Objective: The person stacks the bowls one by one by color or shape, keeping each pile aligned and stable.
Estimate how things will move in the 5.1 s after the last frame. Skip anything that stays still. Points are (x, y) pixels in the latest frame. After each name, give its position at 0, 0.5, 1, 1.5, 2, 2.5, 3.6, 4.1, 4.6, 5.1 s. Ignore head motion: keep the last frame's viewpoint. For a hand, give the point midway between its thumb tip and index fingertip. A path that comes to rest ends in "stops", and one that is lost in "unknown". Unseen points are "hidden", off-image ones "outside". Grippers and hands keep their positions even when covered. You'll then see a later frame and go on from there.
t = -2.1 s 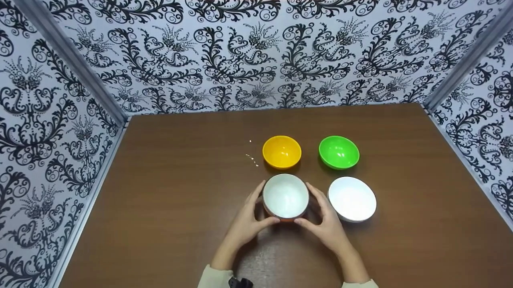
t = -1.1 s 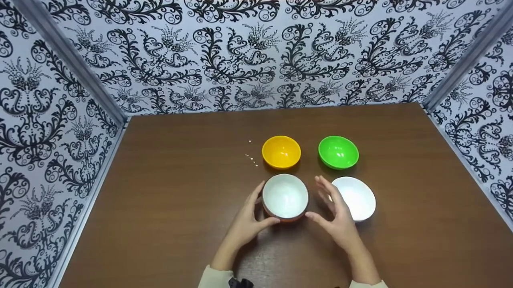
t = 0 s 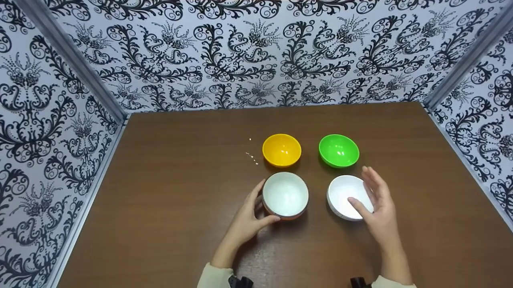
right hand: (360, 186) (370, 191) (376, 193) (374, 195) (374, 196) (373, 197) (371, 199) (373, 201) (372, 203) (373, 205)

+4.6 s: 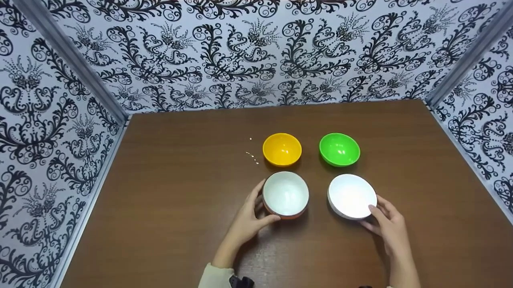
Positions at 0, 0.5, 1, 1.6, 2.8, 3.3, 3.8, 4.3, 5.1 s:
white bowl: (352, 197) (352, 197) (351, 195) (348, 195) (346, 190) (343, 187) (336, 185) (330, 185) (315, 185)
left hand: (274, 200) (274, 200) (274, 200) (274, 199) (273, 199) (277, 198) (280, 196) (286, 194) (293, 193)
right hand: (373, 202) (375, 204) (371, 202) (369, 201) (366, 194) (363, 191) (357, 188) (351, 187) (338, 185)

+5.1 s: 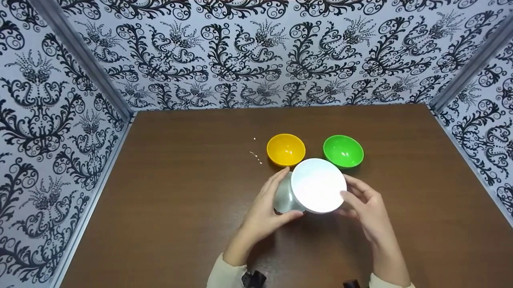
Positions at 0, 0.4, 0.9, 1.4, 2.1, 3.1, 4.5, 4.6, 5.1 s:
white bowl: (318, 186) (310, 185) (302, 181) (299, 181) (295, 183) (293, 187) stops
left hand: (297, 193) (294, 191) (286, 188) (283, 187) (281, 189) (279, 192) stops
right hand: (341, 187) (332, 185) (322, 187) (317, 189) (313, 191) (310, 194) (308, 196) stops

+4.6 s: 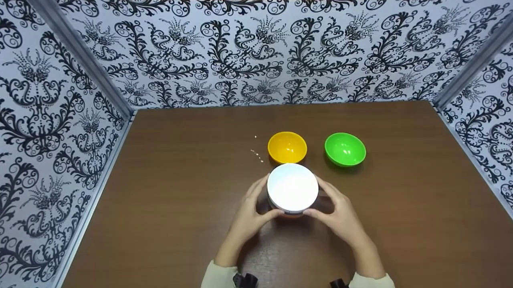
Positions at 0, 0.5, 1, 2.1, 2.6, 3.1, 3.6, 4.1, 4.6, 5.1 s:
right hand: (310, 195) (309, 196) (309, 196) (309, 197) (309, 196) (310, 196) (315, 194) (321, 189) (329, 181) (342, 171)

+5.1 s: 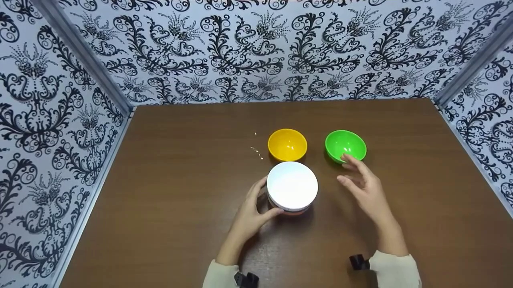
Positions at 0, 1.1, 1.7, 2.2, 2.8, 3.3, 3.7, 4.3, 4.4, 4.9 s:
right hand: (343, 168) (360, 162) (364, 163) (367, 162) (365, 159) (363, 159) stops

